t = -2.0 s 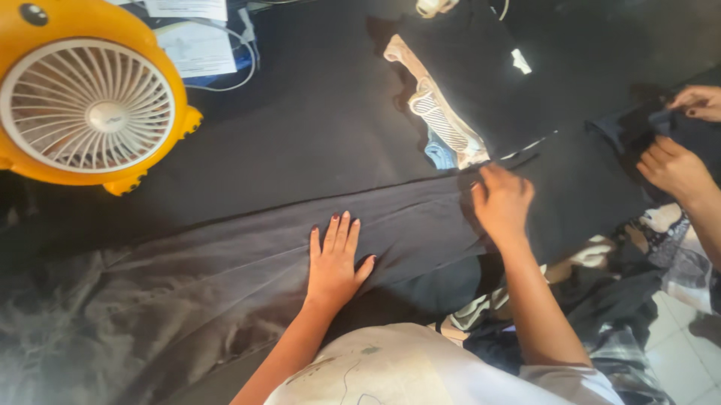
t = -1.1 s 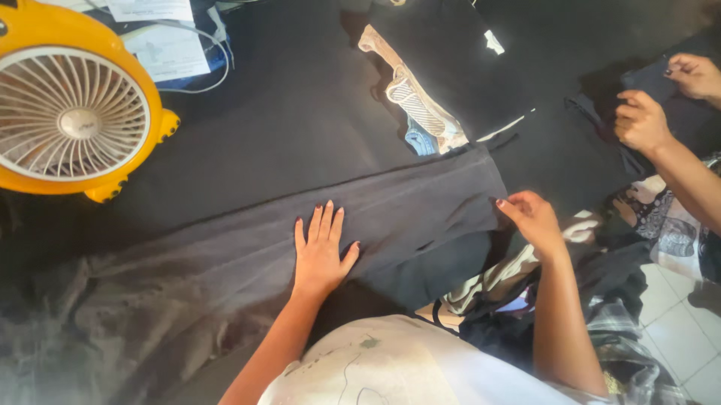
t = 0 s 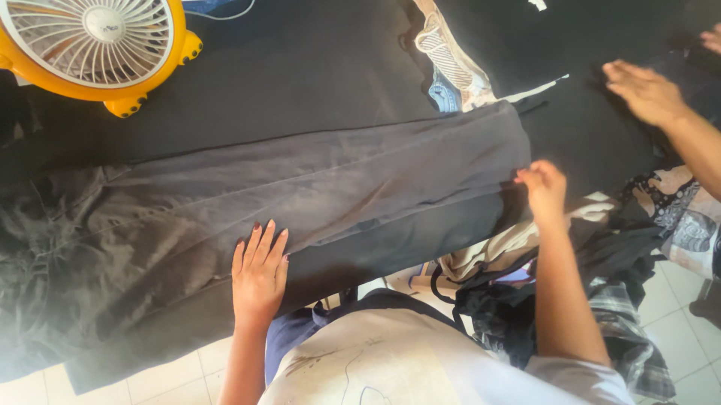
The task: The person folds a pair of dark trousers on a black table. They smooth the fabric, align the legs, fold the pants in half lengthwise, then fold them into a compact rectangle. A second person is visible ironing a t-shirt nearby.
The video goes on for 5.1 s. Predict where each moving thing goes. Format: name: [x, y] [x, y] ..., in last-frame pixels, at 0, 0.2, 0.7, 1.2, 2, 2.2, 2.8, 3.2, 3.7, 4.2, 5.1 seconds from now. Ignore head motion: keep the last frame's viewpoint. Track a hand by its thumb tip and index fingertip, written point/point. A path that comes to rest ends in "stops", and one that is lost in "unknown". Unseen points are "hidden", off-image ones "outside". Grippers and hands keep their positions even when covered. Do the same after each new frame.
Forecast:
dark grey trousers: [242, 202] [248, 206] [253, 199] [257, 204] [257, 204] [257, 204] [257, 204] [229, 219] [250, 213] stops
left hand: [285, 257]/[284, 232] [285, 257]/[284, 233] [285, 255]/[285, 233] [298, 259]/[297, 237] [176, 242]/[126, 228] [146, 251]/[105, 232] [117, 259]/[84, 233] [8, 223]/outside [12, 187]/outside [121, 221]/[92, 188] [118, 222]/[90, 190]
right hand: [520, 163]/[524, 163] [522, 170]/[525, 170] [520, 170]/[525, 174] [529, 172]/[556, 148] [372, 214]/[377, 182] [327, 220]/[330, 188] [215, 258]/[205, 223] [172, 322]/[160, 291] [150, 327]/[137, 312] [135, 241]/[130, 200] [162, 216]/[181, 169]

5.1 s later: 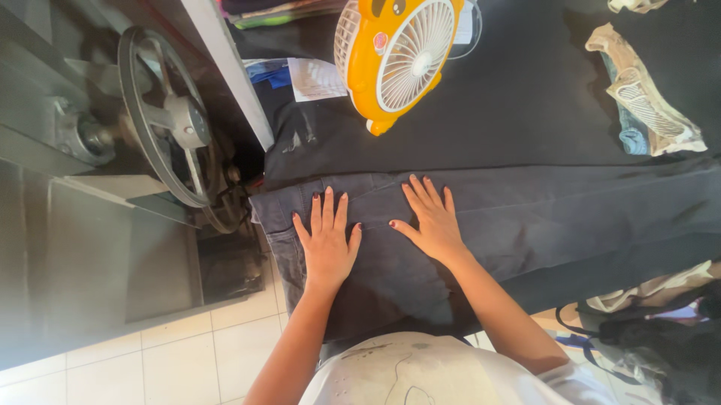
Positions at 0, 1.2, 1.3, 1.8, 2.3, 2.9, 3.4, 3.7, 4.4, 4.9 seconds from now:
dark grey trousers: [451, 228] [451, 228] [451, 228] [451, 228] [451, 228] [451, 228] [459, 222] [459, 219] [466, 219] [471, 222]
left hand: [358, 226]/[343, 195] [395, 241]/[386, 206] [394, 240]/[385, 205] [390, 240]/[381, 206] [438, 246]/[418, 215] [564, 253]/[544, 211] [587, 255]/[588, 213] [555, 251]/[574, 225] [580, 265]/[577, 236] [576, 237]/[573, 203]
right hand: [391, 224]/[407, 184] [439, 226]/[454, 195] [482, 218]/[503, 192] [440, 231]/[452, 196] [555, 219]/[570, 199] [711, 229]/outside [710, 216]/[702, 222] [711, 215]/[705, 221] outside/[712, 212] [699, 166]/[706, 169]

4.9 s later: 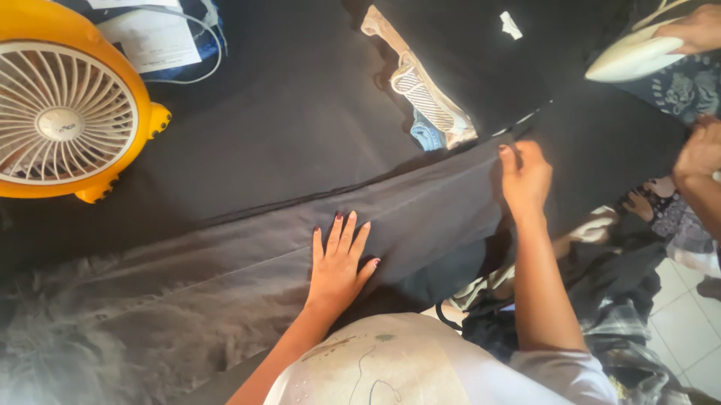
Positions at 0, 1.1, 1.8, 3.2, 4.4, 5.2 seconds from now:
left hand: [376, 260]/[365, 223] [373, 256]/[355, 218] [373, 252]/[355, 216] [372, 253]/[354, 216] [145, 348]/[86, 353] [118, 379]/[56, 397]
right hand: [503, 149]/[515, 148] [489, 141]/[499, 140] [449, 187]/[461, 164] [518, 190]/[525, 194] [421, 200]/[428, 171] [264, 295]/[248, 265]

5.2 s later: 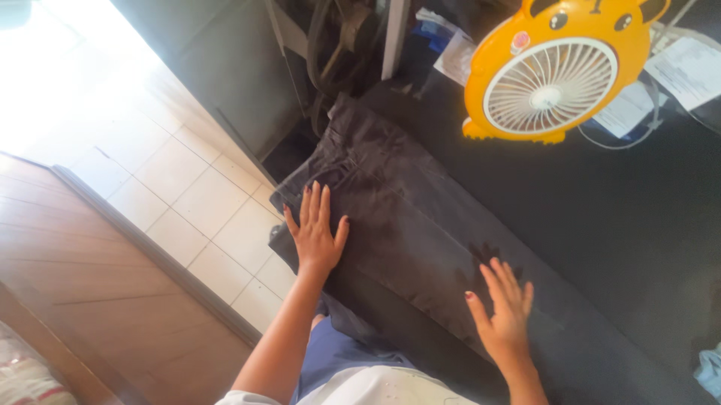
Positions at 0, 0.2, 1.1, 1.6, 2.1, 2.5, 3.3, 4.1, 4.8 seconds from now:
dark grey trousers: [467, 259] [467, 259] [467, 259] [467, 259] [467, 259] [467, 259] [467, 259] [463, 266] [454, 268]
left hand: [346, 219]/[323, 188] [346, 222]/[324, 190] [394, 180]/[393, 140] [391, 141]/[388, 106] [403, 207]/[412, 177] [414, 227]/[422, 188] [572, 320]/[581, 293] [573, 396]/[600, 359] outside/[583, 373]
right hand: [469, 294]/[484, 266] [428, 266]/[442, 236] [379, 219]/[406, 198] [381, 218]/[403, 199] [375, 216]/[404, 190] [529, 325]/[567, 330] outside outside outside

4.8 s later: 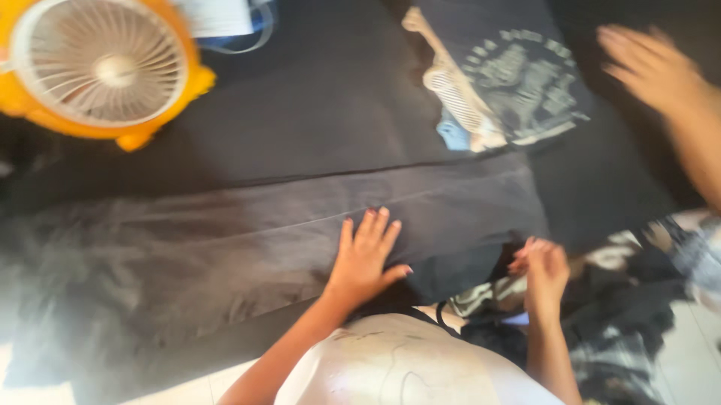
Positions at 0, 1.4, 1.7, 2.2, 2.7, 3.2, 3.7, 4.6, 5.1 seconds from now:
dark grey trousers: [265, 245] [225, 246] [219, 254] [199, 261] [216, 261] [210, 256] [198, 262] [211, 261] [203, 260]
left hand: [406, 269]/[394, 223] [189, 279]/[187, 256] [158, 279]/[115, 249] [224, 276]/[192, 238] [164, 277]/[125, 252] [166, 276]/[127, 252] [150, 265]/[128, 222] [207, 269]/[191, 226] [200, 280]/[175, 241]
right hand: [533, 241]/[531, 246] [277, 296]/[253, 281] [296, 263]/[288, 248] [318, 174]/[318, 169] [329, 162]/[333, 150] [276, 246]/[283, 206] [269, 315]/[270, 264] [388, 270]/[384, 233] [381, 271]/[375, 235]

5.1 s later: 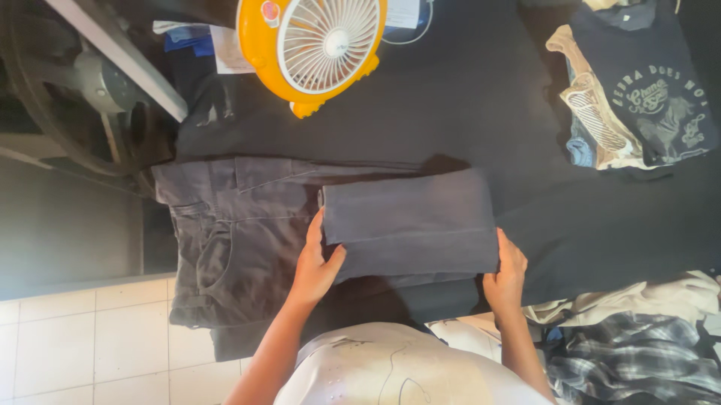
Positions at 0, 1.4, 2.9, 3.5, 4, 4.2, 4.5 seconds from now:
left hand: [342, 248]/[321, 208] [350, 237]/[328, 193] [368, 266]/[372, 229] [350, 270]/[353, 233] [353, 266]/[346, 226] [350, 263]/[318, 223] [385, 285]/[342, 264]
right hand: [494, 266]/[499, 232] [443, 206]/[455, 181] [490, 197]/[493, 182] [434, 266]/[442, 225] [427, 263]/[436, 225] [427, 263]/[436, 225] [455, 248]/[458, 225]

